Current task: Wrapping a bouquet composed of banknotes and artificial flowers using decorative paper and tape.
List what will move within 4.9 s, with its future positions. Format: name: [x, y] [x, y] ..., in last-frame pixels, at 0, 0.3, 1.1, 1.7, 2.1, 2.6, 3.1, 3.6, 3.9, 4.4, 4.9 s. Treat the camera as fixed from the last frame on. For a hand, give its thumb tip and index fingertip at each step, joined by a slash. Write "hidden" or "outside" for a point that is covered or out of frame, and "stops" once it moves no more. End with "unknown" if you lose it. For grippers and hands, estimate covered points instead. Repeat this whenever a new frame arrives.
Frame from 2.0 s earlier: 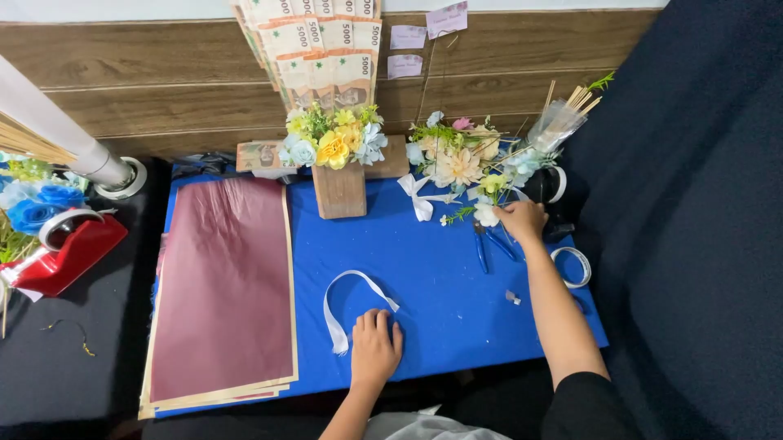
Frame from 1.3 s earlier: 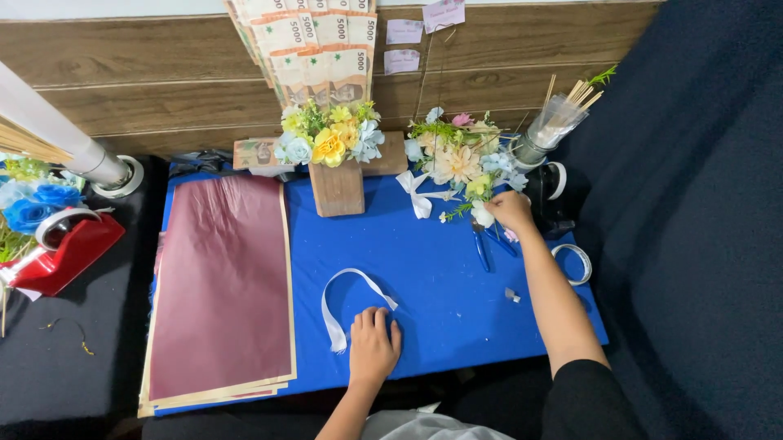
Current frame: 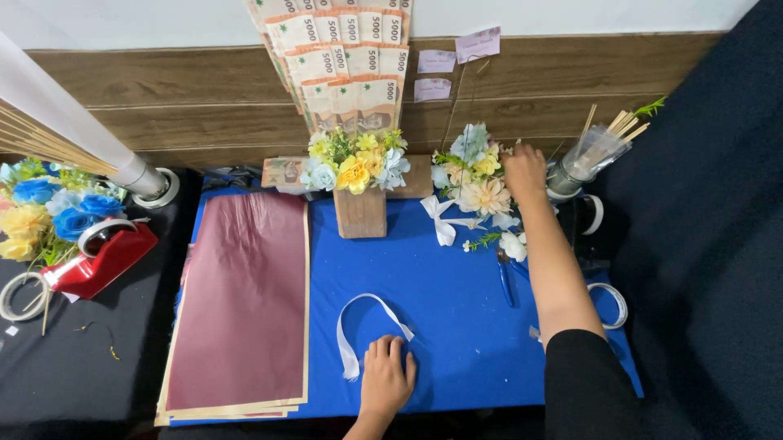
white artificial flower sprig: [513, 246] [513, 246] [501, 244] [528, 223] [592, 226] [567, 271] [543, 161] [509, 162] [514, 186] stops
pink artificial flower: [542, 268] [542, 268] [542, 268] [542, 268] [542, 268] [553, 242] [518, 144] [501, 141] [515, 150] stops
white ribbon strip: [360, 296] [360, 296] [360, 296] [360, 296] [360, 296] [360, 296] [360, 296] [360, 296] [360, 296] [360, 296] [397, 304]
left hand: [410, 353]/[403, 343] [409, 353]/[401, 342] [410, 357]/[403, 346] [409, 356]/[402, 346] [408, 355]/[401, 343] [408, 354]/[401, 343] [410, 352]/[403, 342] [411, 353]/[404, 343] [411, 353]/[402, 342] [403, 360]/[398, 349] [376, 375]/[377, 373]
right hand: [514, 164]/[503, 155] [523, 192]/[532, 219] [516, 240]/[521, 242] [525, 223]/[532, 210] [571, 258]/[576, 250] [564, 264]/[582, 261] [551, 135]/[549, 144] [519, 154]/[522, 154] [523, 168]/[540, 156] [451, 280]/[452, 272] [447, 311]/[449, 310]

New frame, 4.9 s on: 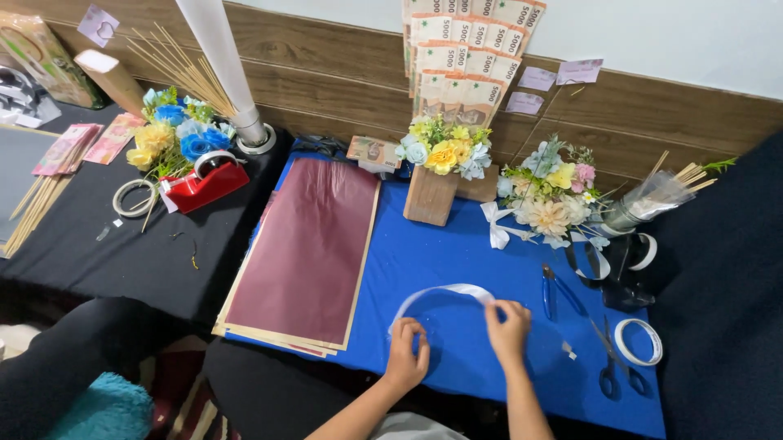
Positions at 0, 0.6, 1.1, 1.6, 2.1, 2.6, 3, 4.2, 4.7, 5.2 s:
white ribbon strip: [443, 288] [563, 325] [648, 268] [601, 311] [601, 318] [579, 312] [586, 314] stops
maroon gold-edged wrapping sheet: [308, 251] [308, 251] [308, 251] [308, 251] [310, 246] [308, 249] [331, 284] [478, 311] [362, 263] [357, 268]
left hand: [421, 336]/[423, 334] [360, 298]/[356, 288] [334, 308]/[331, 298] [362, 315]/[337, 293] [355, 311]/[336, 299] [324, 295]/[321, 299] [362, 354]/[369, 350] [377, 300]/[389, 312] [261, 247]/[259, 241] [334, 331]/[320, 304]
right hand: [490, 304]/[491, 305] [631, 336]/[632, 328] [664, 271]/[668, 259] [564, 337]/[578, 312] [566, 334]/[575, 327] [625, 324]/[624, 313] [502, 328]/[495, 317] [585, 338]/[620, 320] [404, 396]/[414, 349] [382, 371]/[372, 355]

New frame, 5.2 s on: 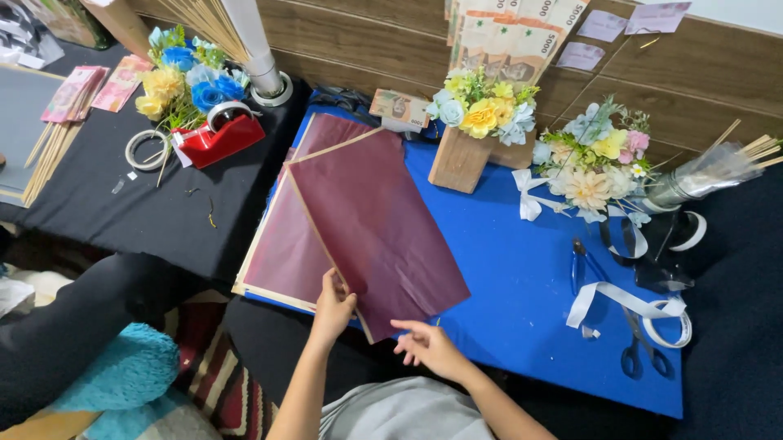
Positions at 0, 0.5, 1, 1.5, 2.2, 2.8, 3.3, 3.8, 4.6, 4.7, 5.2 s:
maroon gold-edged wrapping sheet: [377, 232] [368, 241] [381, 241] [382, 239] [384, 247] [381, 246] [399, 237] [415, 228] [411, 231] [408, 229] [405, 220]
banknote and flower bouquet: [487, 86] [487, 86] [487, 86] [487, 86] [487, 86] [489, 85] [476, 228] [471, 263] [467, 264] [458, 263] [455, 262]
left hand: [352, 296]/[339, 268] [369, 284]/[358, 257] [400, 283]/[397, 271] [384, 283]/[366, 270] [384, 300]/[365, 286] [384, 300]/[371, 289] [391, 298]/[384, 289] [412, 288]/[402, 278] [412, 287]/[402, 283] [413, 287]/[402, 282] [408, 298]/[400, 284]
right hand: [401, 339]/[391, 322] [403, 316]/[397, 293] [410, 309]/[410, 288] [414, 313]/[415, 287] [440, 243]/[463, 223] [465, 161]/[481, 151] [465, 314]/[468, 297] [458, 335]/[459, 329] [459, 339]/[466, 324] [455, 339]/[460, 325] [451, 335]/[462, 325]

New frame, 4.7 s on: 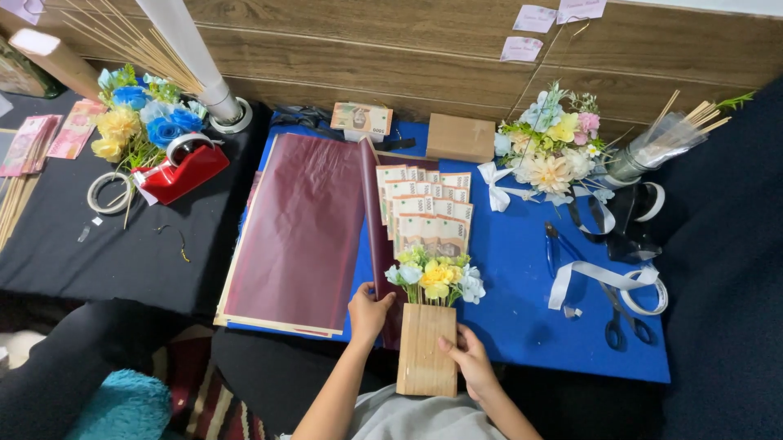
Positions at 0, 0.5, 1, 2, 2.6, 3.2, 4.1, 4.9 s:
maroon gold-edged wrapping sheet: [380, 236] [376, 228] [374, 227] [374, 222] [374, 216] [374, 209] stops
left hand: [393, 292]/[382, 289] [390, 303]/[381, 291] [388, 309]/[380, 299] [392, 320]/[390, 318] [405, 322]/[394, 321] stops
right hand: [441, 337]/[446, 323] [435, 335]/[446, 322] [434, 335]/[444, 326] [429, 334]/[442, 329] [428, 334]/[441, 332] [438, 339]/[444, 324] [648, 233]/[646, 231] [656, 255]/[656, 243]

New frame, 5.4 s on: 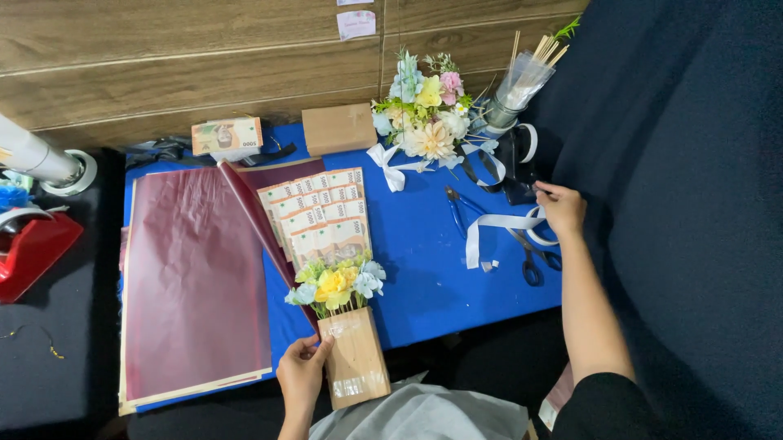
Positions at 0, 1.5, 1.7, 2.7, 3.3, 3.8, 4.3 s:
piece of clear tape: [532, 182] [347, 338] [333, 343] [323, 339] stops
left hand: [328, 336]/[320, 341] [331, 340]/[319, 339] [329, 340]/[319, 339] [316, 341]/[319, 341] [311, 343]/[315, 344] [311, 338]/[315, 341] [317, 335]/[320, 337]
right hand: [539, 193]/[537, 184] [357, 346]/[351, 331] [338, 343]/[331, 321] [330, 343]/[324, 332] [327, 341]/[322, 337] [323, 339]/[327, 325] [321, 339]/[325, 328]

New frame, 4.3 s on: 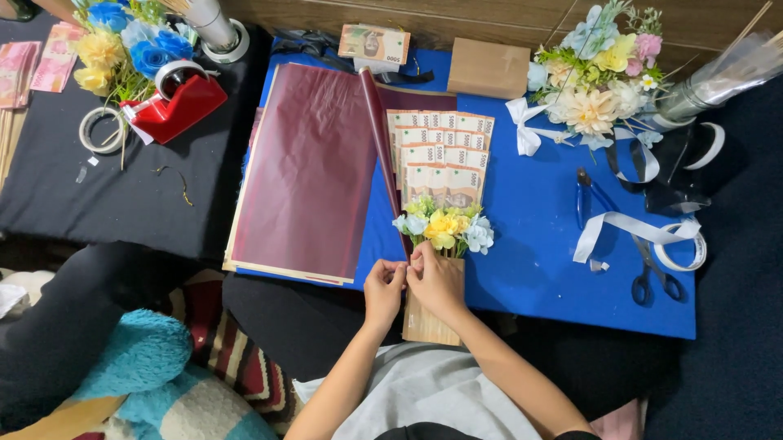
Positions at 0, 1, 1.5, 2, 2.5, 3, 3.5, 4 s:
left hand: [403, 265]/[405, 268] [408, 270]/[407, 267] [427, 293]/[410, 266] [418, 284]/[409, 269] [416, 271]/[407, 268] stops
right hand: [408, 270]/[415, 261] [416, 272]/[422, 260] [417, 273]/[421, 260] [416, 271]/[419, 258] [422, 272]/[421, 259] [527, 243]/[514, 249] [696, 177]/[684, 185] [708, 199]/[713, 188]

